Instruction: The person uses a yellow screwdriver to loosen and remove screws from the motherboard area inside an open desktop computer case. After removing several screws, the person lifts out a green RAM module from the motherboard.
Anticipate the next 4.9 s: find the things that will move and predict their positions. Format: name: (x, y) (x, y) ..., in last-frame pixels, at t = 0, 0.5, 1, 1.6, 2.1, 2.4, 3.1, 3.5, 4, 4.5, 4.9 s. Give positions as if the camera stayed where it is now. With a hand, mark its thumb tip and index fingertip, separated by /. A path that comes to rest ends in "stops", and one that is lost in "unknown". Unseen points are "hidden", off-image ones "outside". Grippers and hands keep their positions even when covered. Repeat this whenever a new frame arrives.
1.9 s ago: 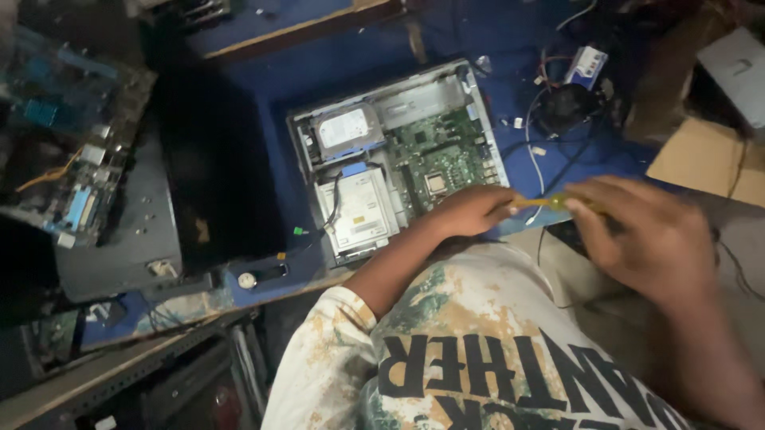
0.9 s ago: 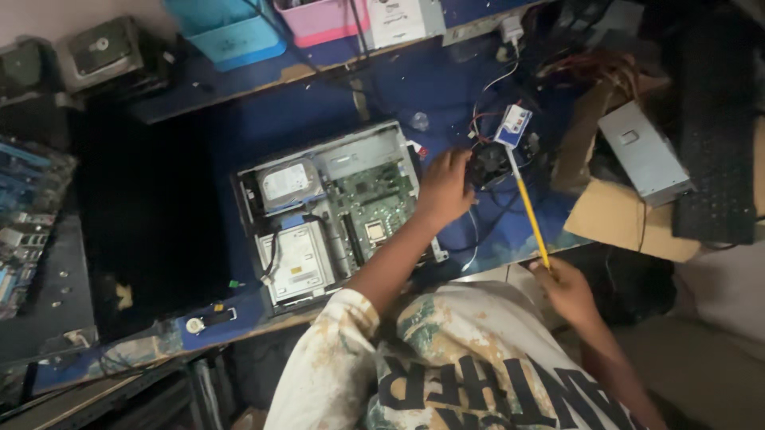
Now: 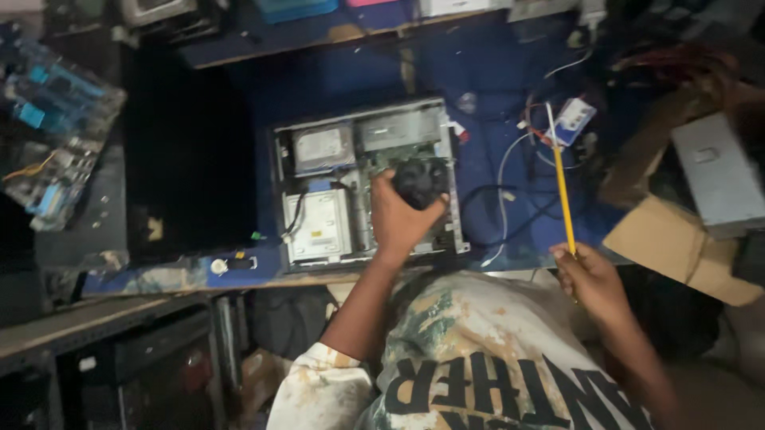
yellow screwdriver: (565, 213) (477, 212) (476, 226) (471, 235) (468, 233) (468, 233) (472, 231) (479, 227) (488, 220) stops
black CPU cooler fan: (420, 183) (392, 200) (394, 207) (393, 210) (395, 207) (396, 208) (399, 210) stops
left hand: (442, 196)/(391, 171) (406, 216)/(365, 196) (410, 225)/(374, 180) (399, 238)/(394, 183) (400, 235)/(396, 181) (403, 233)/(398, 180) (407, 231)/(403, 183) stops
right hand: (554, 246)/(545, 247) (479, 243)/(473, 247) (470, 260)/(464, 261) (464, 267)/(459, 271) (463, 268)/(458, 270) (462, 268)/(457, 269) (466, 264)/(460, 265) (472, 255)/(468, 258) (482, 247)/(477, 249) stops

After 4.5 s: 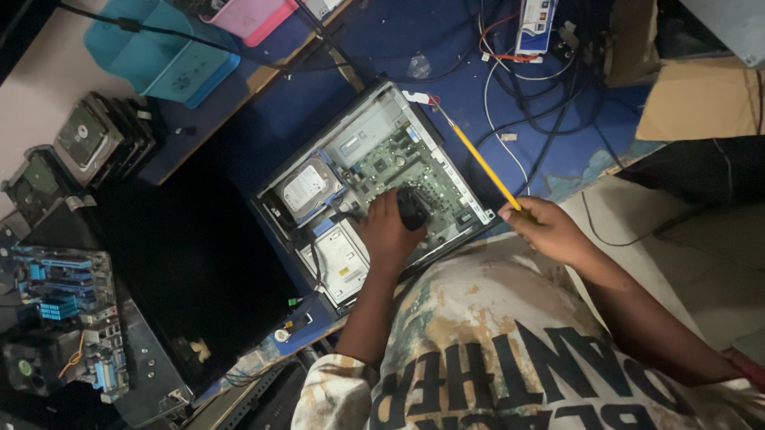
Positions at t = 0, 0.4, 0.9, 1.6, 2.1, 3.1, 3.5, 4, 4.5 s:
yellow screwdriver: (497, 182) (498, 183) (503, 181) (503, 184) (499, 186) (430, 328) (379, 298) (402, 260) (408, 256)
left hand: (422, 228)/(396, 188) (422, 229)/(395, 186) (422, 231)/(394, 190) (432, 224)/(395, 188) (429, 226)/(395, 186) (411, 291)/(416, 262) (386, 292)/(387, 279) (413, 251)/(415, 239) (418, 251)/(421, 237)
right hand: (504, 214)/(501, 217) (506, 215)/(503, 217) (510, 215)/(505, 214) (508, 215)/(505, 217) (505, 218)/(501, 219) (449, 338)/(442, 294) (375, 335)/(344, 300) (399, 288)/(378, 256) (394, 286)/(390, 258)

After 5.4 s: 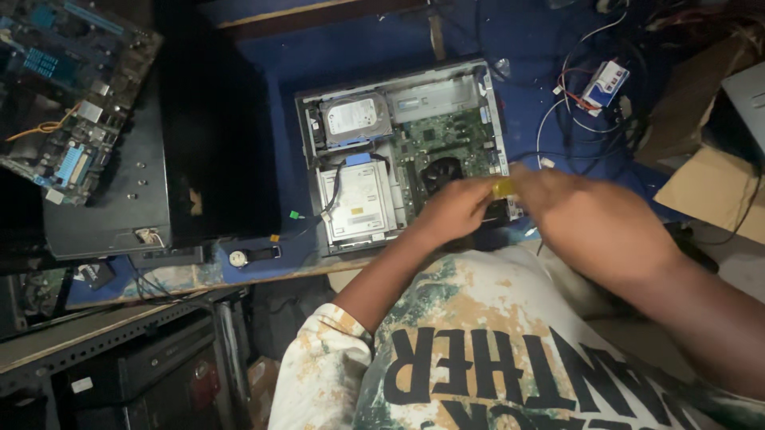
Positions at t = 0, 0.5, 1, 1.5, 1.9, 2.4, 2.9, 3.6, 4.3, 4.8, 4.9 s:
yellow screwdriver: (498, 189) (496, 203) (493, 192) (497, 185) (449, 134) (433, 126) (420, 127) (467, 130) (514, 120) stops
left hand: (492, 197)/(507, 179) (497, 207)/(507, 190) (492, 199)/(501, 186) (483, 199)/(499, 193) (441, 149)/(451, 140) (433, 142)/(440, 137) (425, 139)/(435, 135) (402, 188)/(399, 182) (424, 189)/(421, 195) stops
right hand: (539, 205)/(528, 172) (509, 226)/(543, 209) (511, 195)/(558, 193) (517, 197)/(525, 169) (475, 124)/(477, 98) (432, 108)/(443, 88) (417, 128)/(409, 107) (515, 113)/(518, 103) (567, 81)/(570, 102) (568, 88)/(572, 88) (563, 86)/(568, 84)

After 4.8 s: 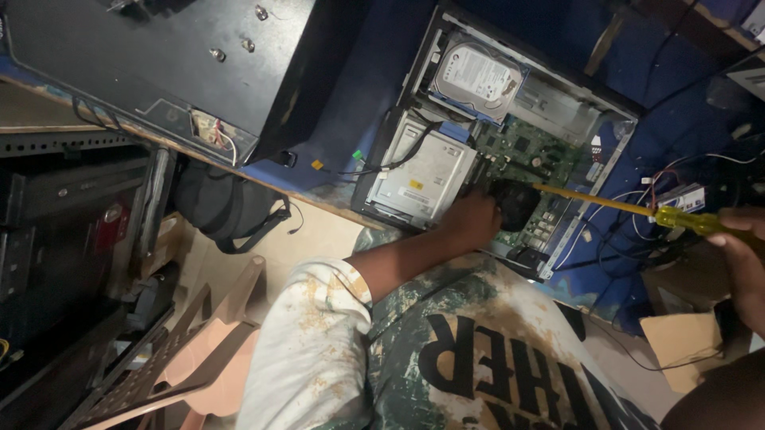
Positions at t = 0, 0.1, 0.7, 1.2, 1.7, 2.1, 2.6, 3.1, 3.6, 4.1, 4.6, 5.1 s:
yellow screwdriver: (631, 209) (632, 208) (626, 208) (627, 212) (623, 215) (595, 205) (572, 190) (619, 201) (612, 216) (628, 230) (692, 260) (644, 254)
left hand: (503, 212)/(489, 214) (502, 213)/(489, 213) (502, 215)/(488, 216) (504, 212)/(491, 215) (503, 212)/(490, 215) (505, 211)/(491, 214) (532, 200)/(530, 159) (609, 213)/(630, 195) (628, 228)/(634, 208) (615, 228)/(637, 212) (649, 256)/(689, 220) (645, 246)/(655, 223)
right hand: (718, 234)/(714, 231) (720, 232)/(718, 228) (711, 235)/(688, 244) (712, 238)/(717, 237) (706, 241)/(705, 242) (664, 243)/(670, 225) (608, 174)/(653, 202) (643, 233)/(676, 245) (654, 236)/(700, 227) (662, 249)/(691, 241) (751, 323)/(748, 284) (697, 271)/(711, 243)

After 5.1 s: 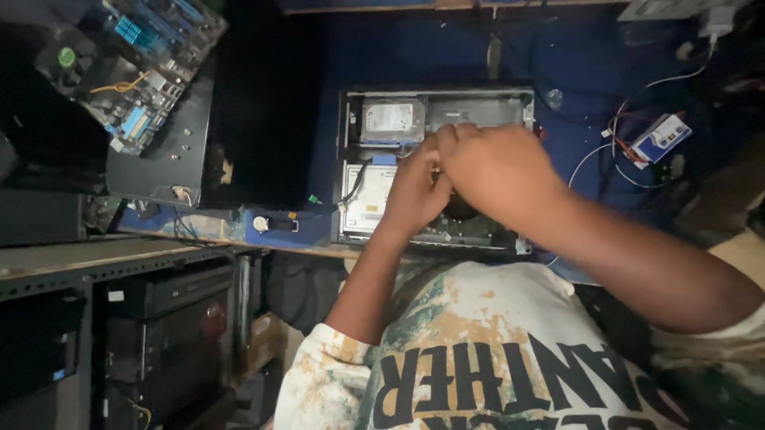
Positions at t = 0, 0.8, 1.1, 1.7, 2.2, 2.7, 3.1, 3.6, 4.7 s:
left hand: (454, 165)/(450, 146) (458, 164)/(447, 141) (457, 168)/(453, 144) (454, 174)/(444, 143) (444, 171)/(444, 147) (443, 177)/(442, 148) (449, 175)/(447, 160) (442, 175)/(440, 150) (453, 181)/(443, 172)
right hand: (453, 160)/(451, 138) (451, 174)/(450, 153) (436, 162)/(473, 151) (456, 189)/(439, 167) (440, 178)/(460, 160) (456, 184)/(436, 155) (450, 175)/(454, 157) (428, 186)/(455, 163) (429, 178)/(453, 160)

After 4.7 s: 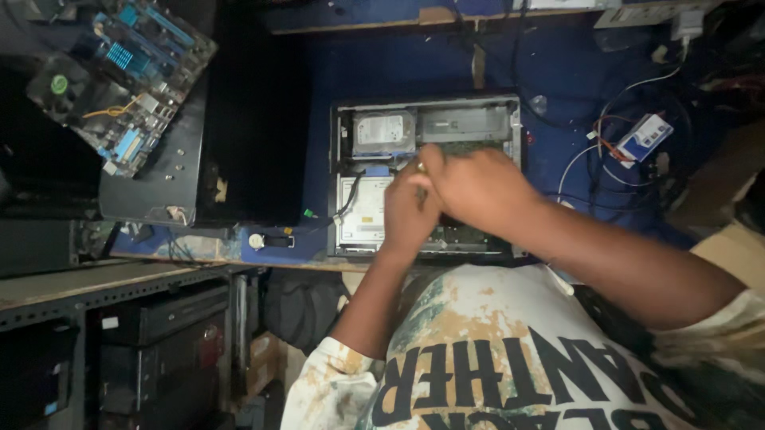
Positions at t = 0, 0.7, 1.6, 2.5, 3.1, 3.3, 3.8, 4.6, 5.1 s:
yellow screwdriver: (421, 168) (424, 166) (569, 232) (562, 211) (570, 220) (571, 221) (570, 210) stops
green RAM module: hidden hidden hidden hidden hidden hidden hidden (485, 224) (469, 262)
left hand: (446, 187)/(436, 178) (436, 191)/(429, 163) (491, 212)/(498, 201) (450, 97)/(453, 77) outside outside outside (464, 198)/(458, 186) (455, 232)/(451, 216)
right hand: (423, 185)/(445, 166) (413, 187)/(424, 164) (575, 237)/(578, 242) (564, 209)/(583, 196) (581, 211)/(594, 205) (597, 187)/(612, 180) (576, 180)/(582, 176) (518, 241)/(504, 236) (485, 276)/(482, 275)

